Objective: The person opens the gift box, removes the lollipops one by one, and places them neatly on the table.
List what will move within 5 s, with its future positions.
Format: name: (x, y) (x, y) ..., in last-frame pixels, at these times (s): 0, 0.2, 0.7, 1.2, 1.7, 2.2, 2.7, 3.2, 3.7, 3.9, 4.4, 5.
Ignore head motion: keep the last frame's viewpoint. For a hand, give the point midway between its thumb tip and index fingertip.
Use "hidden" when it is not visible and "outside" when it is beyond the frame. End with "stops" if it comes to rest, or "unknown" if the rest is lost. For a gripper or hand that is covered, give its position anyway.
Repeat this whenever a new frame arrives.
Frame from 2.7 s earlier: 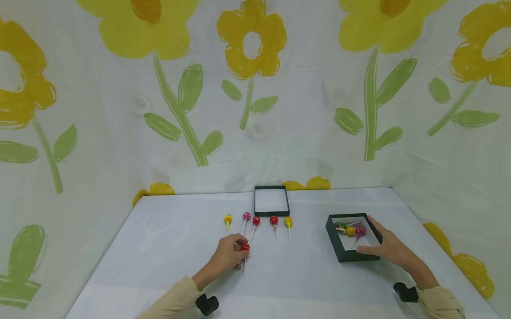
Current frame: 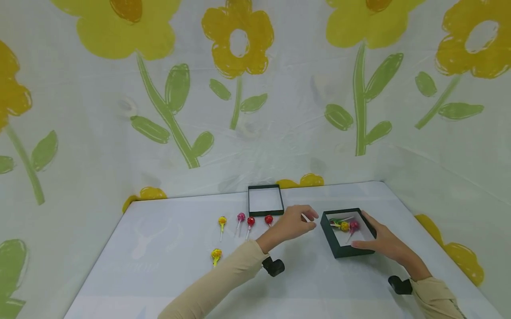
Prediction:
yellow lollipop: (344, 226) (344, 226) (344, 226) hidden hidden hidden (354, 224) (355, 218) (352, 208) (355, 205) (349, 215) (324, 230)
left hand: (316, 223) (324, 220) (343, 221) (353, 227) (351, 230) (351, 231) (353, 229) (355, 219) (354, 209) (356, 207) (350, 215) (324, 229)

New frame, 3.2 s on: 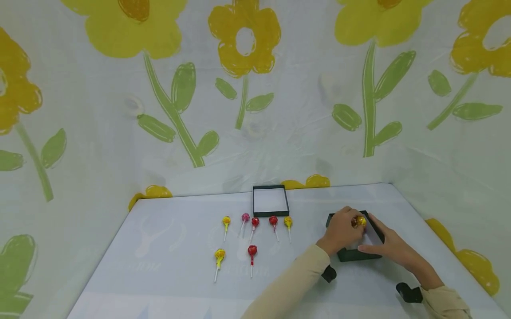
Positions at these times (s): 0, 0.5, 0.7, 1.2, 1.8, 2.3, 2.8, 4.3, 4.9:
yellow lollipop: (362, 222) (359, 211) (362, 208) (356, 218) (329, 233) (308, 241) (293, 246) (279, 253) (279, 253)
left hand: (362, 223) (361, 212) (364, 210) (357, 218) (329, 232) (309, 240) (294, 244) (279, 253) (279, 252)

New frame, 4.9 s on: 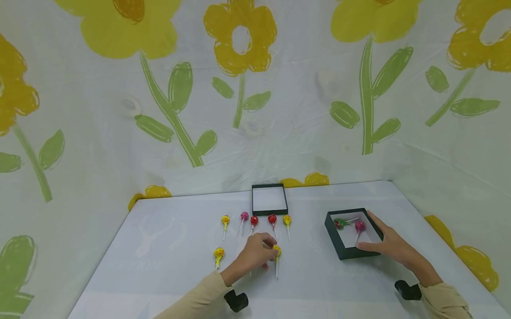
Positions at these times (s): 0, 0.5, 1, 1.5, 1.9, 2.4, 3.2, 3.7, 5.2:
left hand: (277, 250) (278, 247) (293, 240) (319, 229) (341, 221) (363, 219) (364, 224) (358, 231) (368, 224)

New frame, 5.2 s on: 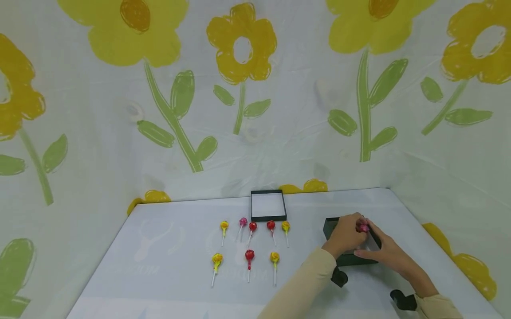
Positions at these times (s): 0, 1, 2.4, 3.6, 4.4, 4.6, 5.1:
pink lollipop: (363, 226) (348, 210) (326, 232) (256, 248) (235, 248) (235, 251) (235, 253)
left hand: (365, 230) (351, 209) (326, 229) (257, 246) (237, 249) (238, 252) (238, 254)

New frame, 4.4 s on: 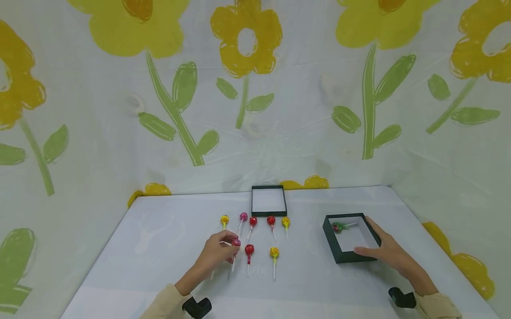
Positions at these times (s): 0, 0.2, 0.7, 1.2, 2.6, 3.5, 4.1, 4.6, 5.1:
left hand: (238, 245) (239, 248) (239, 249) (236, 249) (273, 231) (325, 224) (346, 219) (353, 223) unknown

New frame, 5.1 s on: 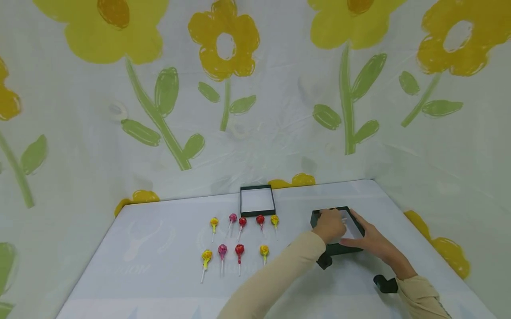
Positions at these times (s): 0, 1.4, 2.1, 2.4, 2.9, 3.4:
green lollipop: hidden (322, 211) (299, 223) (292, 231) (285, 244) (280, 250)

